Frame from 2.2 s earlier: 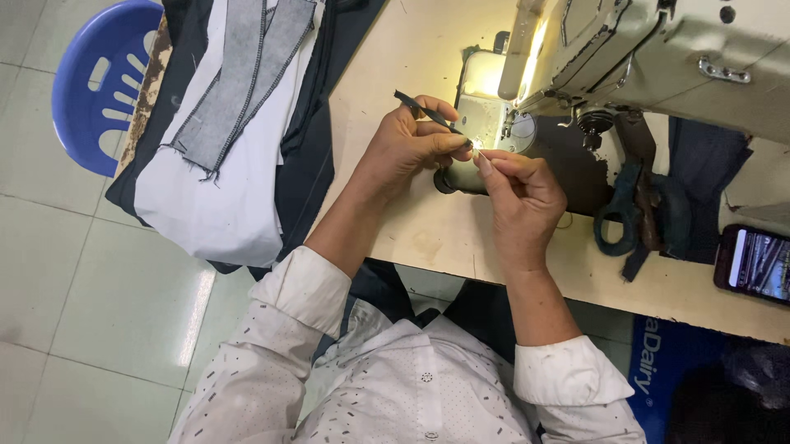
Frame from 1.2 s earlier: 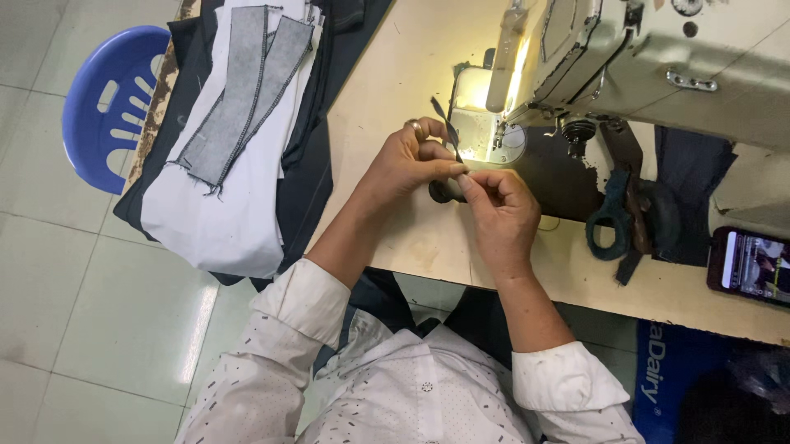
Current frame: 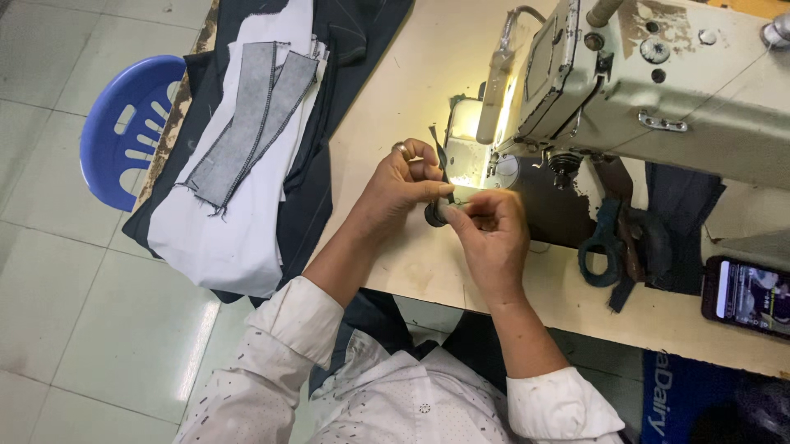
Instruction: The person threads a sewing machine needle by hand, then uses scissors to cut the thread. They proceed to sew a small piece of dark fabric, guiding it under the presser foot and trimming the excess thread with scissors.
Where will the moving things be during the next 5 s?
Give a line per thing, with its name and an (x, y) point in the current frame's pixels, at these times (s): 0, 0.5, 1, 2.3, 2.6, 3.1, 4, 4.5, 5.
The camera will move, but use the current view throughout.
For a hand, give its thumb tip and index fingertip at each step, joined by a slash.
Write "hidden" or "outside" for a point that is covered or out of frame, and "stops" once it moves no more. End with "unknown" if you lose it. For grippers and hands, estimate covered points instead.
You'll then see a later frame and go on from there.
narrow dark fabric strip: (443, 166) (450, 165) (446, 170) (447, 176) (452, 180) (456, 185) (450, 189) (457, 189) (464, 189)
left hand: (451, 188)/(434, 163) (454, 187)/(449, 147) (457, 186)/(451, 183) (458, 182)/(450, 150) (462, 187)/(456, 171) (461, 189)/(453, 183) (456, 185)/(448, 145) (465, 198)/(462, 178) (465, 193)/(462, 190)
right hand: (452, 206)/(471, 200) (460, 206)/(459, 207) (460, 209)/(460, 213) (464, 205)/(462, 212) (468, 203)/(465, 211) (471, 201)/(466, 211) (456, 207)/(461, 210) stops

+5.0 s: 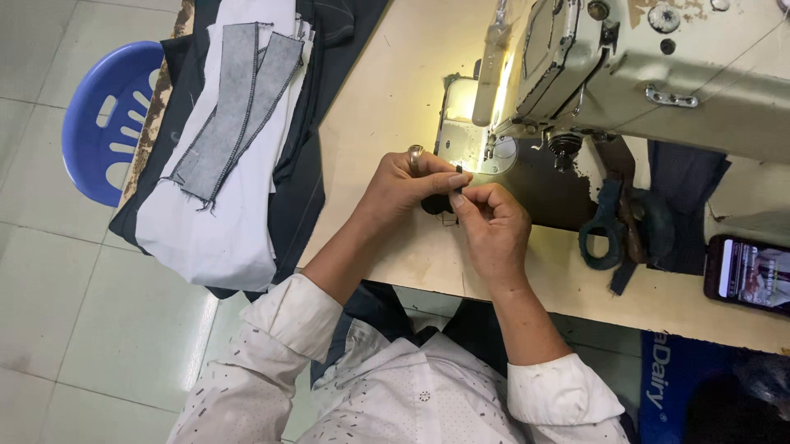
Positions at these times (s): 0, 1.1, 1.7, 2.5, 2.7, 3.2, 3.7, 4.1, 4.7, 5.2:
narrow dark fabric strip: (459, 174) (459, 180) (451, 175) (398, 159) (429, 174) (455, 182) (464, 167) (458, 173) (441, 192) (447, 161)
left hand: (460, 178)/(457, 175) (459, 189)/(458, 184) (448, 181)/(450, 177) (420, 148)/(423, 150) (447, 171)/(453, 169) (451, 186)/(461, 176) (448, 165)/(452, 157) (448, 161)/(449, 154) (450, 156)/(449, 152) (450, 160)/(447, 146)
right hand: (455, 195)/(460, 198) (482, 181)/(473, 184) (580, 180)/(577, 184) (594, 220)/(602, 211) (530, 203)/(536, 192) (466, 190)/(467, 180) (487, 186)/(484, 184) (480, 188)/(480, 188) (451, 199)/(447, 201) (452, 195)/(453, 201)

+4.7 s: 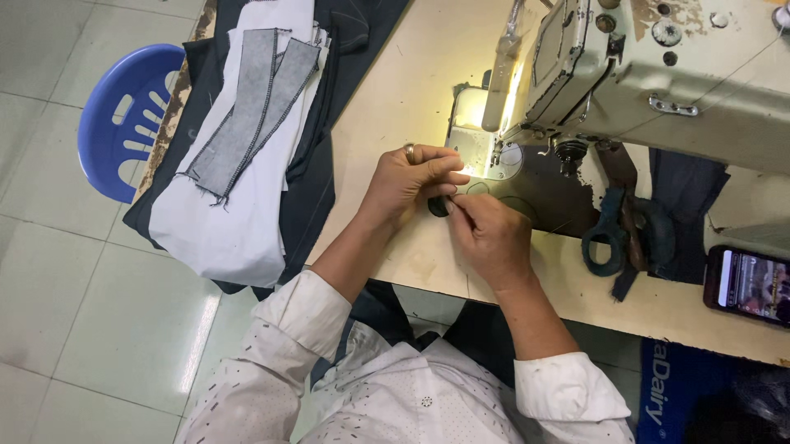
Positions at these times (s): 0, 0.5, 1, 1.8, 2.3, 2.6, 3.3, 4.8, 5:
narrow dark fabric strip: (447, 195) (453, 166) (454, 168) (454, 173) (454, 175) (456, 176) (465, 184) (473, 192) (477, 190)
left hand: (457, 161)/(456, 157) (457, 164)/(453, 152) (460, 167)/(456, 150) (438, 143)/(434, 146) (442, 144)/(436, 148) (443, 144)/(436, 148) (453, 165)/(447, 165) (471, 187)/(467, 191) (468, 183)/(469, 188)
right hand: (456, 203)/(452, 205) (457, 198)/(458, 205) (470, 193)/(467, 195) (500, 194)/(514, 222) (498, 205)/(510, 230) (501, 208)/(512, 230) (523, 198)/(538, 206) (486, 195)/(484, 200) (490, 196)/(491, 196)

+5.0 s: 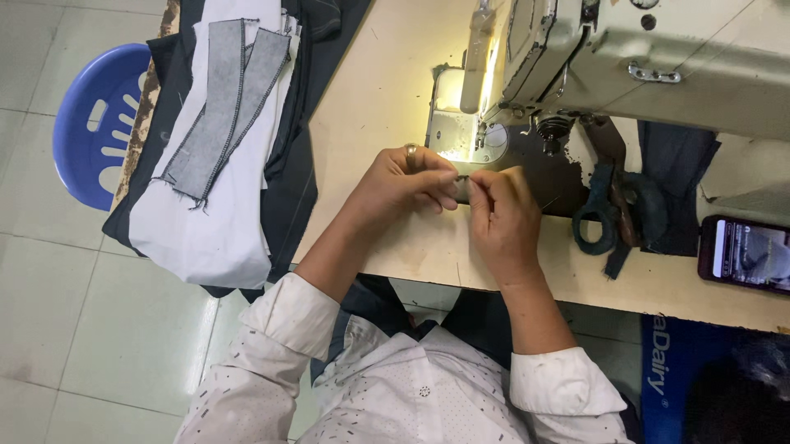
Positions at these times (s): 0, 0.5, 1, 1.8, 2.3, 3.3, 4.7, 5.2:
narrow dark fabric strip: (462, 178) (456, 188) (442, 202) (443, 189) (465, 184) (484, 185) (479, 192) (476, 194)
left hand: (452, 171)/(453, 176) (455, 174)/(455, 186) (415, 199)/(415, 194) (414, 210)/(414, 202) (437, 209)/(436, 205) (459, 214)/(461, 210) (449, 219)/(453, 218) (453, 220)/(460, 211)
right hand: (475, 183)/(477, 183) (468, 187)/(463, 188) (472, 187)/(472, 178) (486, 152)/(511, 171) (511, 138)/(537, 169) (514, 136)/(536, 169) (526, 133)/(550, 172) (512, 134)/(543, 171)

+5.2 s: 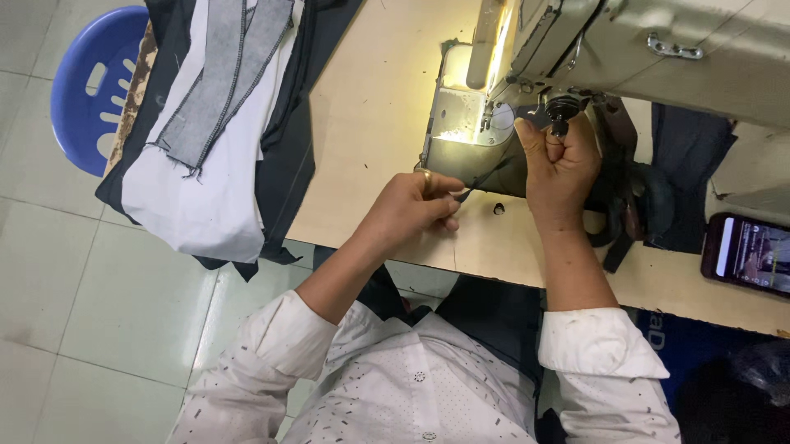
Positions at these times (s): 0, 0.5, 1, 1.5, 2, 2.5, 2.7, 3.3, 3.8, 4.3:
left hand: (455, 205)/(462, 196) (457, 202)/(459, 205) (446, 203)/(448, 204) (452, 210)/(456, 202) (453, 201)/(456, 195) (455, 199)/(458, 193) (455, 200)/(457, 192) (461, 207)/(452, 197) (459, 202)/(449, 197) (458, 194)/(464, 186)

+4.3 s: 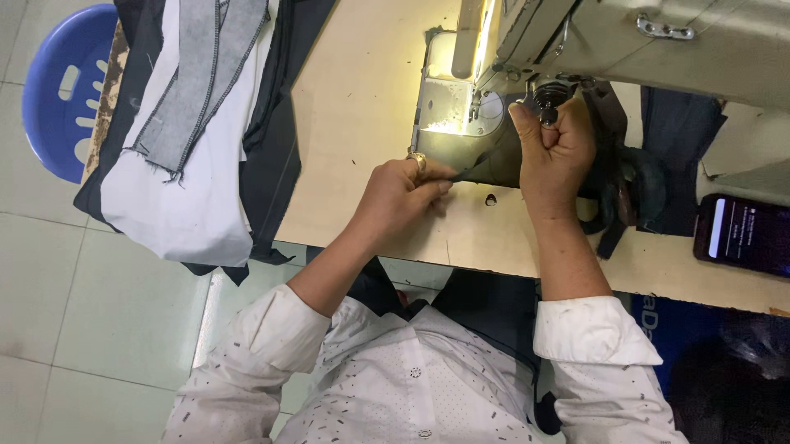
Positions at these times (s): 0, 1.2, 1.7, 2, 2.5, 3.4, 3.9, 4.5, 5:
narrow dark fabric strip: (469, 169) (446, 170) (437, 172) (442, 163) (452, 166) (448, 163) (457, 172) (469, 174) (475, 170)
left hand: (446, 186)/(453, 178) (422, 187)/(426, 185) (411, 178)/(420, 166) (413, 176)/(420, 165) (429, 177)/(426, 175) (422, 174)/(425, 174) (433, 195)/(435, 195) (448, 190)/(456, 193) (466, 190)/(474, 193)
right hand: (519, 104)/(546, 141) (498, 110)/(535, 137) (461, 155)/(455, 136) (463, 158)/(465, 151) (478, 145)/(474, 145) (484, 140)/(501, 155) (498, 121)/(523, 152) (492, 125)/(523, 156) (491, 124)/(527, 158)

